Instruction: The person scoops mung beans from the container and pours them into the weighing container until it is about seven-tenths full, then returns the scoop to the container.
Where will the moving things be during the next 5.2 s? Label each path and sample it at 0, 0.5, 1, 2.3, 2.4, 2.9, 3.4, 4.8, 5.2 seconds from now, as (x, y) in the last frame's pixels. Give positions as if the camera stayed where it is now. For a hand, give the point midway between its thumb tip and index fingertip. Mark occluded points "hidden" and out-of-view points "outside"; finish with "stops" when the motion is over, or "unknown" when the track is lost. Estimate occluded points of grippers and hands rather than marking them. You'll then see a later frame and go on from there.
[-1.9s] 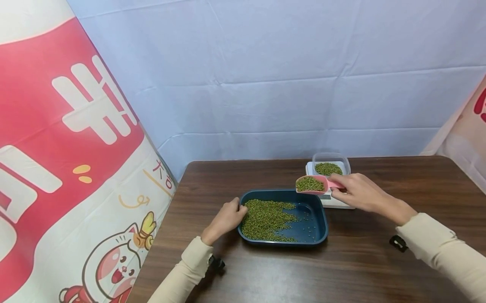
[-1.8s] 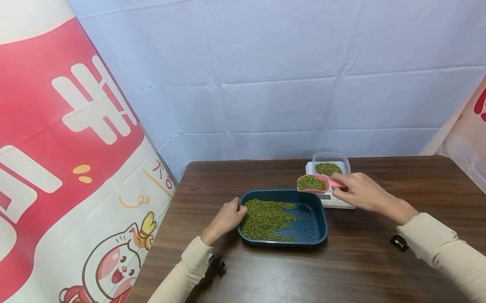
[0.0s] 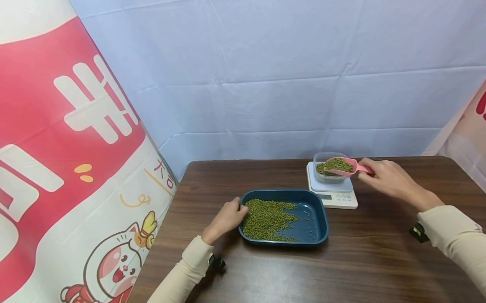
pink plastic scoop: (343, 167) (348, 165) (351, 167) (354, 166) stops
right hand: (364, 171) (367, 169) (371, 169) (372, 168) (371, 167) (373, 169) (374, 168) stops

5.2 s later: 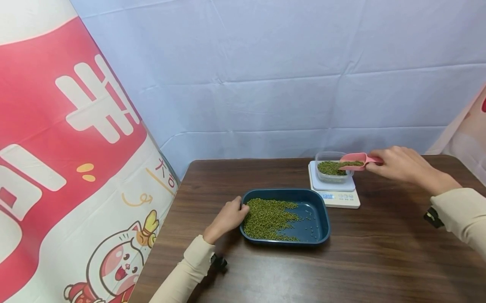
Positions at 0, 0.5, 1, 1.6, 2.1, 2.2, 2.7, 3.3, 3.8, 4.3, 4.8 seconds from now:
pink plastic scoop: (356, 162) (356, 162) (354, 162) (355, 161) (357, 160) (356, 160) (353, 162) (341, 171) (331, 182) (324, 195) (317, 204)
right hand: (375, 164) (372, 165) (370, 164) (373, 165) (375, 163) (375, 163) (372, 165) (361, 175) (350, 183) (339, 195) (331, 203)

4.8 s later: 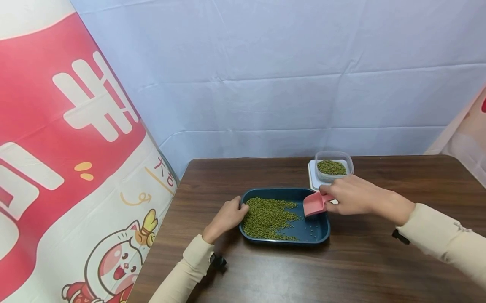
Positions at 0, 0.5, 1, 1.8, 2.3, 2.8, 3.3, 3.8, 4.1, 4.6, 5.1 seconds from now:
pink plastic scoop: (317, 204) (314, 209) (313, 211) (301, 210) (295, 210) (289, 210) (283, 211) (279, 211) (276, 211) (269, 212) (266, 213)
right hand: (331, 203) (327, 207) (324, 209) (313, 209) (308, 209) (302, 210) (296, 211) (293, 212) (290, 212) (284, 213) (279, 215)

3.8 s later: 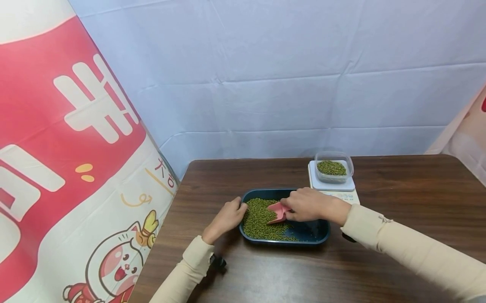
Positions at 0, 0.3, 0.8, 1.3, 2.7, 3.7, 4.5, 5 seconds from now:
pink plastic scoop: (279, 211) (276, 211) (269, 212) (266, 213) (262, 214) (265, 210) (270, 205) (276, 198)
right hand: (293, 212) (290, 213) (284, 214) (279, 215) (277, 215) (284, 212) (294, 208) (300, 201)

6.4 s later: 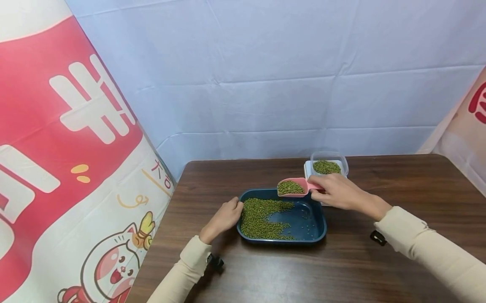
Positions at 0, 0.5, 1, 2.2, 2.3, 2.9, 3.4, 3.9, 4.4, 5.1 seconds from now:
pink plastic scoop: (295, 187) (306, 184) (316, 179) (336, 165) (337, 165) (344, 162) (347, 160) (348, 161) (349, 161) (352, 161)
right hand: (319, 191) (326, 187) (336, 182) (357, 170) (358, 169) (364, 166) (366, 165) (366, 165) (367, 166) (371, 165)

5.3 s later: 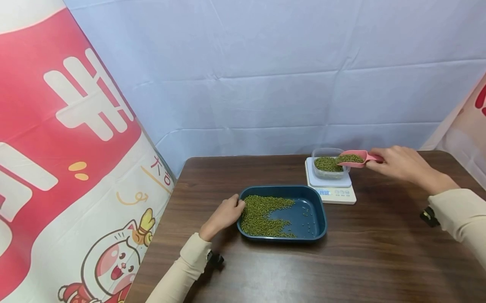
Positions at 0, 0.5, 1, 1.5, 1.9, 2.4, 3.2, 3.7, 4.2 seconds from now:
pink plastic scoop: (355, 158) (355, 158) (355, 157) (352, 156) (352, 154) (352, 155) (351, 157) (343, 162) (332, 173)
right hand: (374, 162) (374, 160) (373, 160) (369, 158) (369, 156) (370, 157) (369, 160) (365, 166) (350, 174)

